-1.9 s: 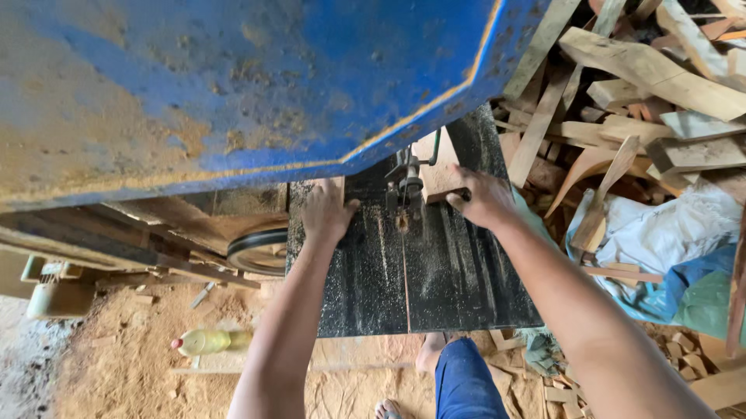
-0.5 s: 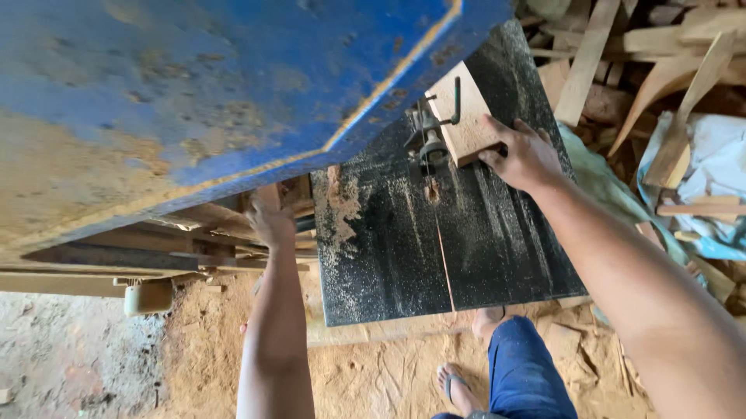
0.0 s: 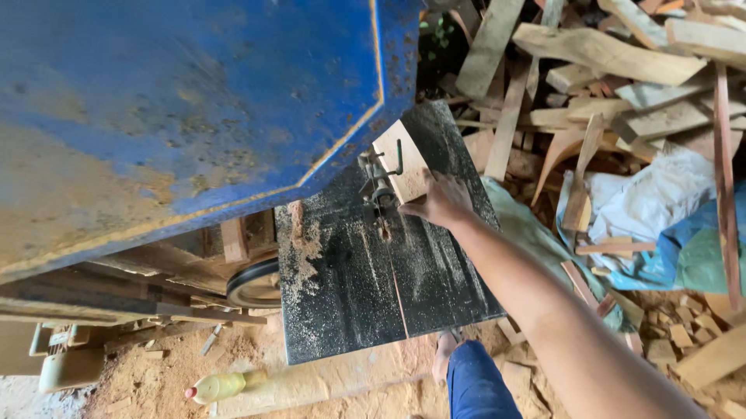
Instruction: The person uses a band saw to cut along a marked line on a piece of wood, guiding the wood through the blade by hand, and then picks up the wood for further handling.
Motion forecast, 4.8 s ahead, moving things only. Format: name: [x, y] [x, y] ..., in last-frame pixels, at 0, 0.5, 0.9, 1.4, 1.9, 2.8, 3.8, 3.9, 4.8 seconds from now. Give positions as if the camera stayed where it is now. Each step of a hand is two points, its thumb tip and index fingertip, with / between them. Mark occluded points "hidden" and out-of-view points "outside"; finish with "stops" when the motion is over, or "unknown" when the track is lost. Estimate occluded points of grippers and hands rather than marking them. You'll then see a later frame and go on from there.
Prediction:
wide pale curved plank with marked lines: [403, 161] [408, 174] [408, 241] [415, 227] [418, 234] [402, 243] [396, 238] stops
left hand: [313, 385]/[295, 363] outside [426, 384]/[406, 356] [432, 384]/[420, 355] [425, 382]/[405, 346] [406, 348]/[384, 314] [399, 331]/[380, 302] [398, 332]/[381, 301] [403, 336]/[386, 301]
right hand: [400, 213]/[426, 168] [439, 253]/[462, 210] [454, 400]/[484, 349] [457, 373]/[464, 341] [444, 393]/[451, 347] [431, 345]/[434, 301] [423, 326]/[429, 284] [423, 325]/[428, 284] [429, 329]/[430, 287]

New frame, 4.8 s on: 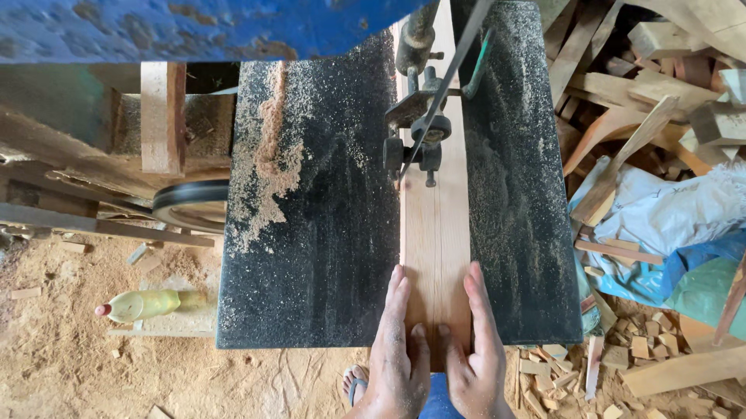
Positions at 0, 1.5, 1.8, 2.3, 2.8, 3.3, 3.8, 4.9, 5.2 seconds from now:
right hand: [450, 330]/[470, 277] [445, 319]/[467, 268] [444, 317]/[467, 267] [445, 314]/[469, 264] [446, 313]/[468, 262] [446, 313]/[468, 260] stops

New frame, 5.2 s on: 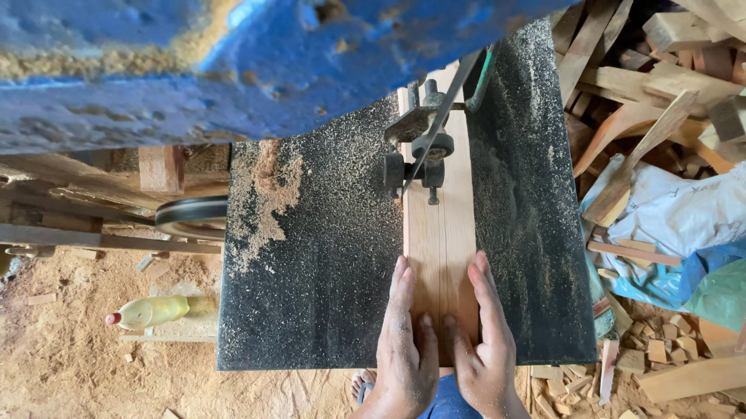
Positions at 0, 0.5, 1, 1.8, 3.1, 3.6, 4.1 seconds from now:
left hand: [417, 319]/[404, 271] [417, 316]/[402, 271] [418, 316]/[402, 269] [419, 313]/[403, 267] [421, 303]/[402, 258] stops

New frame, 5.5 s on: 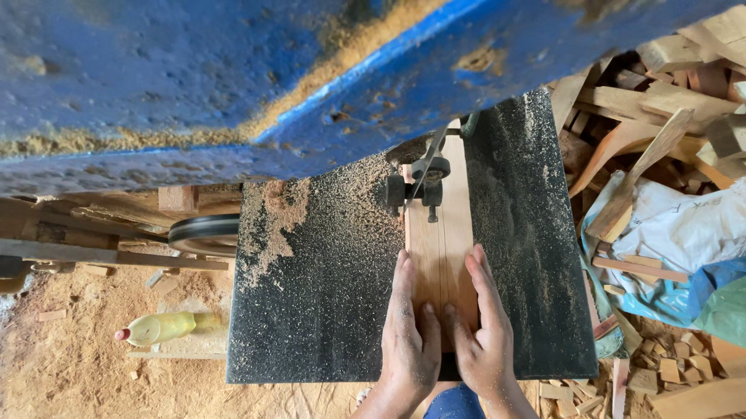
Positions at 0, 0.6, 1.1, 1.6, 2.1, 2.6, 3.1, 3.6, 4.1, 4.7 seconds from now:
left hand: [421, 306]/[402, 263] [421, 302]/[400, 259] [423, 299]/[404, 257] [424, 297]/[405, 254] [424, 295]/[403, 252] [425, 292]/[405, 249] [426, 288]/[403, 246] [423, 289]/[402, 245] [424, 286]/[401, 242] [424, 282]/[399, 239]

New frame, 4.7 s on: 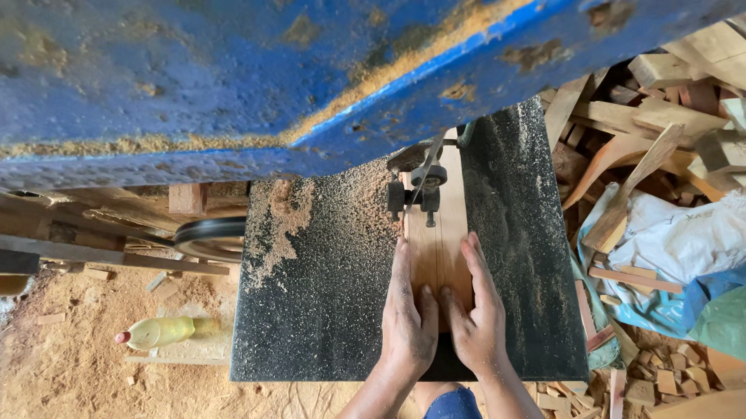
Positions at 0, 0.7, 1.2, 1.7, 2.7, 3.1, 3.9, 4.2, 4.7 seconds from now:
wide pale curved plank with marked lines: [436, 232] [434, 232] [434, 223] [434, 208] [431, 211] [430, 212] [431, 208] [431, 210] [431, 216]
left hand: [421, 287]/[397, 245] [420, 284]/[397, 242] [419, 278]/[395, 237] [421, 271]/[396, 230] [419, 265]/[394, 225] [419, 262]/[394, 223] [421, 258]/[393, 219] [421, 256]/[392, 219] [413, 299]/[400, 264]
right hand: [449, 289]/[465, 243] [448, 287]/[465, 240] [447, 281]/[464, 235] [449, 271]/[464, 226] [446, 265]/[460, 223] [443, 264]/[458, 220] [444, 258]/[458, 217] stops

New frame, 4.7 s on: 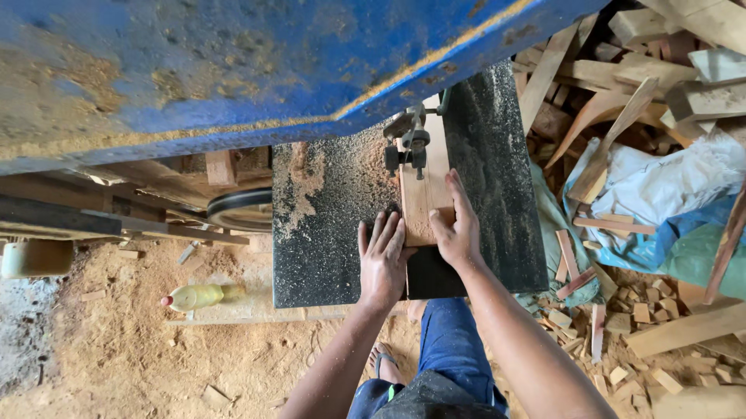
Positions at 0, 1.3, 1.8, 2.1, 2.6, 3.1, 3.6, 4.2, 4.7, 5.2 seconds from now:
left hand: [413, 247]/[401, 218] [408, 242]/[400, 213] [403, 242]/[401, 212] [407, 240]/[400, 211] [406, 238]/[400, 210] stops
right hand: [437, 210]/[451, 175] [435, 204]/[447, 168] [435, 202]/[448, 167] [435, 203]/[447, 168] [433, 200]/[445, 165] [433, 199]/[446, 164] stops

